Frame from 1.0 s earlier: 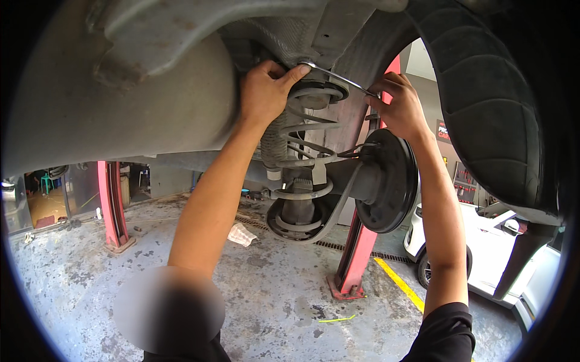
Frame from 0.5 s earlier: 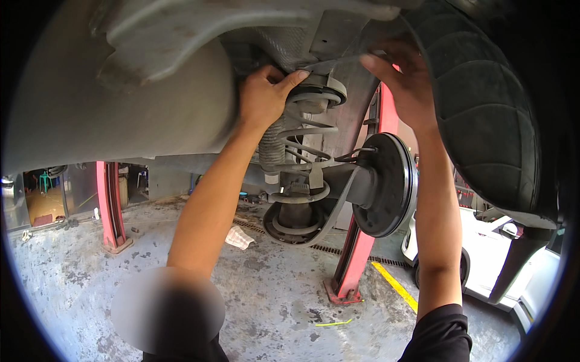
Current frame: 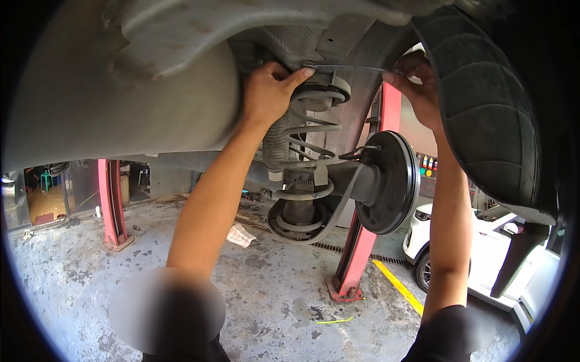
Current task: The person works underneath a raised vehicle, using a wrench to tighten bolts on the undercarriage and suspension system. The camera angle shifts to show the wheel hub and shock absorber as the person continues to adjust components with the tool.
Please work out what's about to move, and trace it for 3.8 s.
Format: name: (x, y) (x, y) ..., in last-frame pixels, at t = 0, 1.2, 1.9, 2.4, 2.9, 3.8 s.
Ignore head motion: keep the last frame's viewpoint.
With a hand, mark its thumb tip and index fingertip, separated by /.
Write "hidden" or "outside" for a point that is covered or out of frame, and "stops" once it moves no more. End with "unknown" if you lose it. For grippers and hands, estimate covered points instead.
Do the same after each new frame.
silver wrench: (349, 67) (347, 73) (348, 66) (343, 55) (344, 80) (346, 66)
right hand: (390, 76)/(395, 71) (383, 92)/(389, 83) (391, 76)/(399, 70) (383, 56)/(387, 50) (373, 101)/(377, 92) (388, 74)/(393, 64)

